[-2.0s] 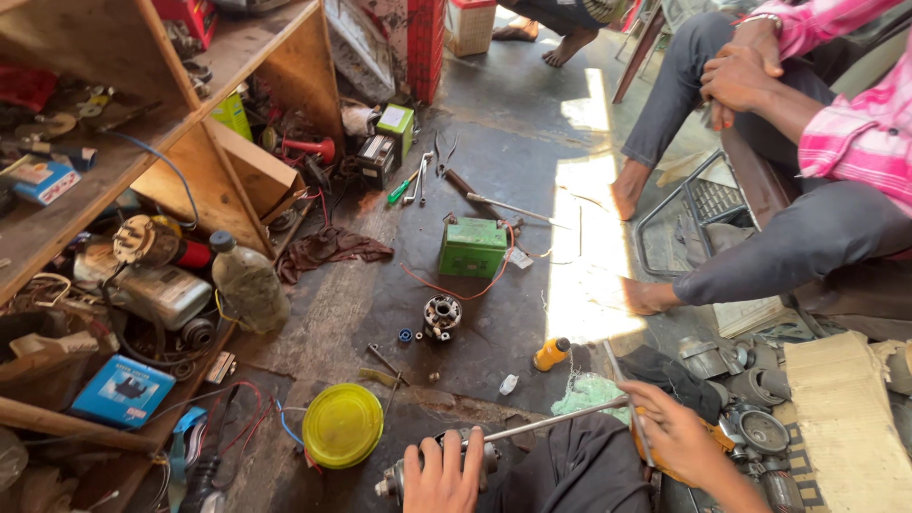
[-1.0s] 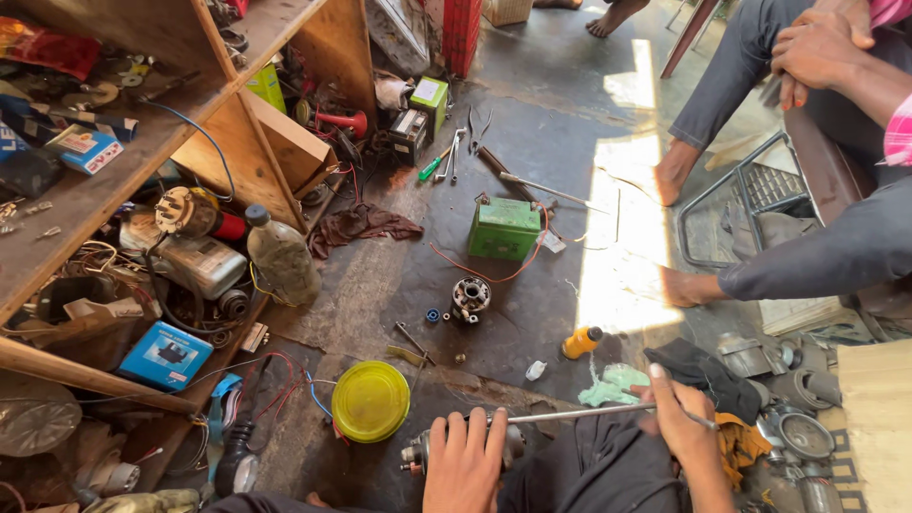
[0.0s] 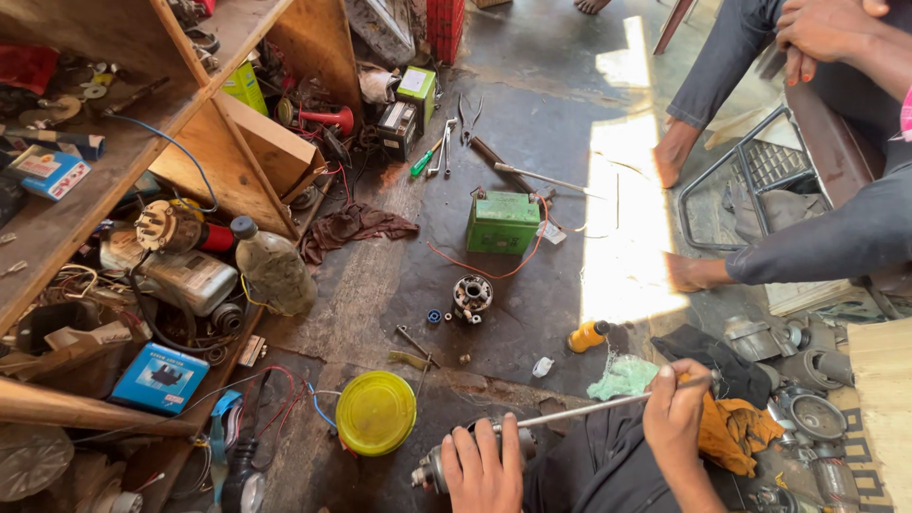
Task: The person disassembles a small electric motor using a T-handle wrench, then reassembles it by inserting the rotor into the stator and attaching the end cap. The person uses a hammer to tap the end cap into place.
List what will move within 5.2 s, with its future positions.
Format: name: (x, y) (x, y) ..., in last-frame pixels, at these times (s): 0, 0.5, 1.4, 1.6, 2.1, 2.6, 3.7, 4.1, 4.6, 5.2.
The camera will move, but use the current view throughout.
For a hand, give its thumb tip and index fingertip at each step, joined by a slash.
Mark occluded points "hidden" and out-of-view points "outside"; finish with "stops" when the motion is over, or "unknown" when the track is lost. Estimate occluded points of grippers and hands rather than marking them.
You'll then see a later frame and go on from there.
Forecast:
T-handle wrench: (598, 408) (594, 413) (583, 404) (583, 398) (582, 380) (573, 380) (590, 387) (612, 390) (612, 440) (600, 429)
left hand: (506, 443)/(504, 420) (499, 482)/(475, 411) (494, 464)/(494, 421) (491, 469)/(494, 417) (497, 458)/(492, 410) (485, 470)/(487, 447) (490, 468)/(493, 456) (487, 478)/(492, 451) (530, 493)/(495, 453) (490, 482)/(485, 444)
right hand: (664, 373)/(675, 371) (653, 386)/(678, 386) (647, 370)/(670, 366) (645, 365)/(667, 356) (637, 354)/(660, 340) (625, 348)/(642, 331) (639, 357)/(664, 334) (683, 369)/(707, 361) (684, 411)/(713, 413) (660, 400)/(685, 393)

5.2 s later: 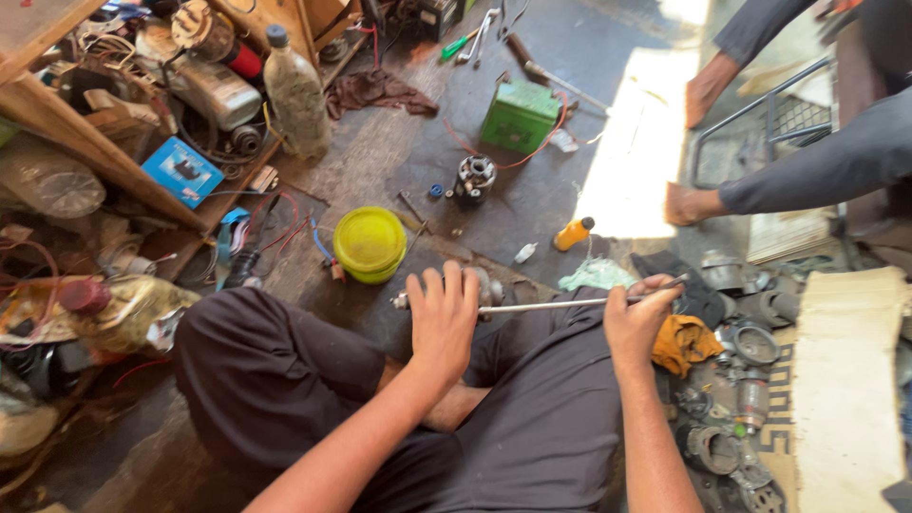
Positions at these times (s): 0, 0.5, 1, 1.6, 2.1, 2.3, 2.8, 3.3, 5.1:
T-handle wrench: (563, 305) (562, 295) (580, 290) (559, 288) (552, 289) (552, 289) (556, 280) (557, 292) (665, 285)
starter motor body with rotor and solenoid: (456, 292) (453, 290) (454, 300) (458, 306) (459, 304) (457, 307) (455, 304) (456, 301) (485, 294)
left hand: (458, 308)/(461, 272) (461, 308)/(468, 263) (480, 329)/(472, 283) (485, 333)/(482, 276) (470, 325)/(477, 274) (465, 314)/(470, 277) (463, 316)/(472, 268) (470, 318)/(489, 276) (446, 315)/(418, 266)
right hand: (623, 291)/(648, 286) (621, 277)/(650, 272) (655, 292)/(684, 289) (629, 266)/(660, 275) (620, 270)/(650, 277) (613, 271)/(644, 273) (611, 266)/(644, 261) (634, 274)/(658, 271) (502, 316)/(518, 286)

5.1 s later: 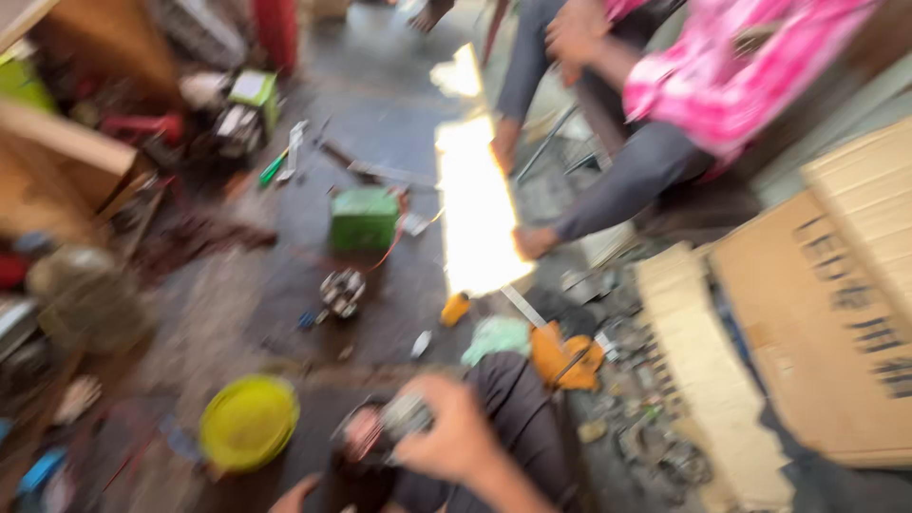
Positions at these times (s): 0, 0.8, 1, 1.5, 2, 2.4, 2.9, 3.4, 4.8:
starter motor body with rotor and solenoid: (382, 427) (502, 416) (489, 402) (383, 396) (381, 417) (383, 417) (390, 390) (350, 394) (367, 383)
dark metal cup: hidden (358, 462) (318, 483) (313, 486) (320, 494) stops
left hand: (349, 477)/(297, 438) (376, 489)/(333, 432) (348, 497)/(285, 452) (350, 481)/(289, 442) (412, 434)/(354, 411) (401, 440)/(362, 405) (384, 415)/(368, 361) (339, 410)/(327, 359) (347, 408)/(335, 366)
right hand: (409, 442)/(411, 401) (530, 416)/(520, 382) (514, 404)/(507, 369) (391, 410)/(400, 379) (389, 468)/(391, 429) (408, 441)/(410, 388) (388, 408)/(405, 370) (356, 412)/(368, 368) (595, 511)/(590, 473)

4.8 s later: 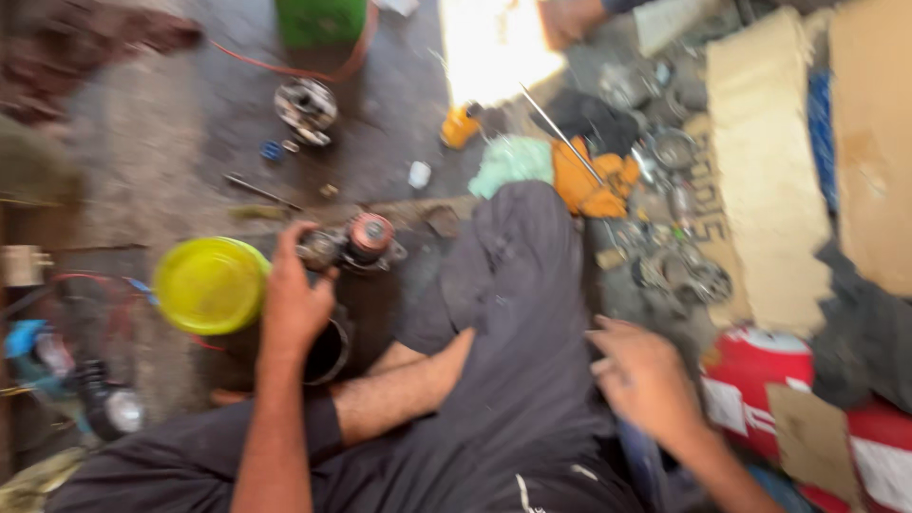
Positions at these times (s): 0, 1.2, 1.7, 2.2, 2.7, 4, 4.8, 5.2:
black smartphone: hidden hidden hidden (842, 265) (842, 226) (809, 180) (787, 165) (786, 163)
right hand: (604, 370)/(605, 335) (737, 237)/(746, 195) (794, 235)/(785, 178) (881, 250)/(833, 218) (895, 206)/(833, 179) (854, 211)/(802, 154) (736, 252)/(783, 154) (729, 239)/(774, 155)

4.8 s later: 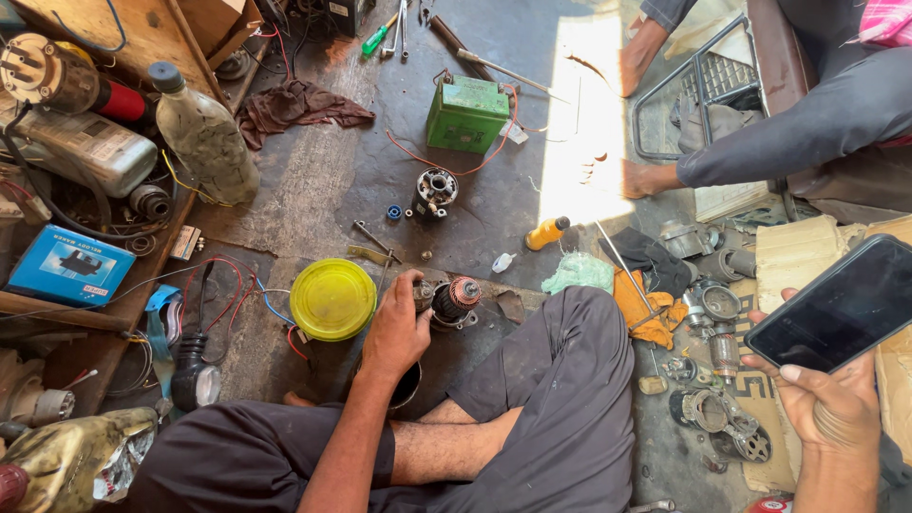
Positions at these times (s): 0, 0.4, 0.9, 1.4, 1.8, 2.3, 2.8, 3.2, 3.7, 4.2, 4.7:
cylindrical stator with brush holder: (436, 191) (436, 191) (436, 191) (436, 191) (436, 191) (436, 191) (439, 182) (448, 194) (490, 192) (531, 270) (490, 293)
black smartphone: (836, 308) (835, 307) (828, 216) (793, 194) (768, 178) (740, 159) hidden hidden hidden hidden hidden
right hand: (790, 372)/(833, 300) (783, 361)/(825, 300) (873, 200)/(837, 176) unknown

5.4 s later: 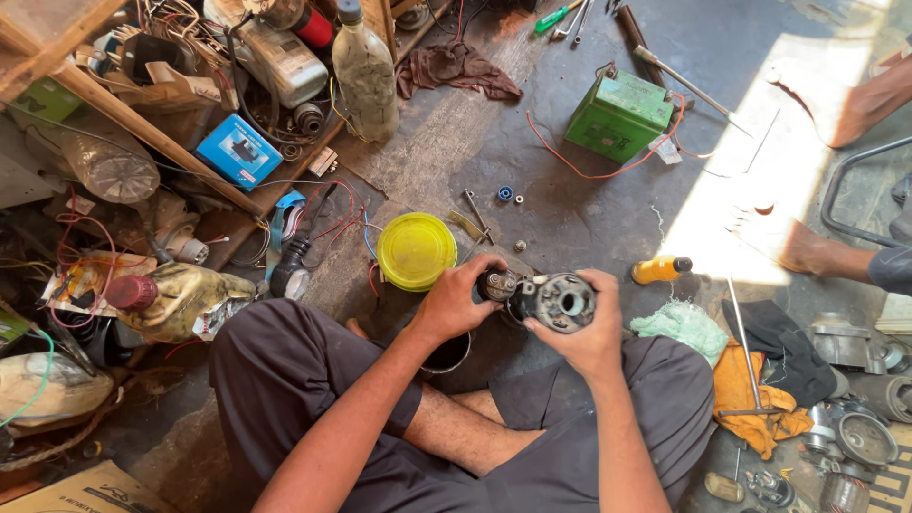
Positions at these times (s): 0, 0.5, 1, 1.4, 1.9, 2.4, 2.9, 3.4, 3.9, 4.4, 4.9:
left hand: (501, 304)/(502, 266) (502, 305)/(503, 265) (503, 305)/(504, 263) (504, 305)/(505, 263) (505, 305)/(506, 263) (506, 306)/(513, 262) (499, 301)/(534, 286) (504, 305)/(537, 294) (504, 307)/(533, 297) (505, 307)/(533, 296) (515, 317)/(533, 292)
right hand: (532, 322)/(584, 276) (524, 323)/(570, 279) (526, 321)/(572, 278) (527, 322)/(571, 278) (527, 322)/(571, 279) (528, 322)/(564, 274) (527, 320)/(566, 277) (526, 318)/(563, 273) (532, 320)/(564, 269) (556, 320)/(566, 270) (552, 318)/(568, 271)

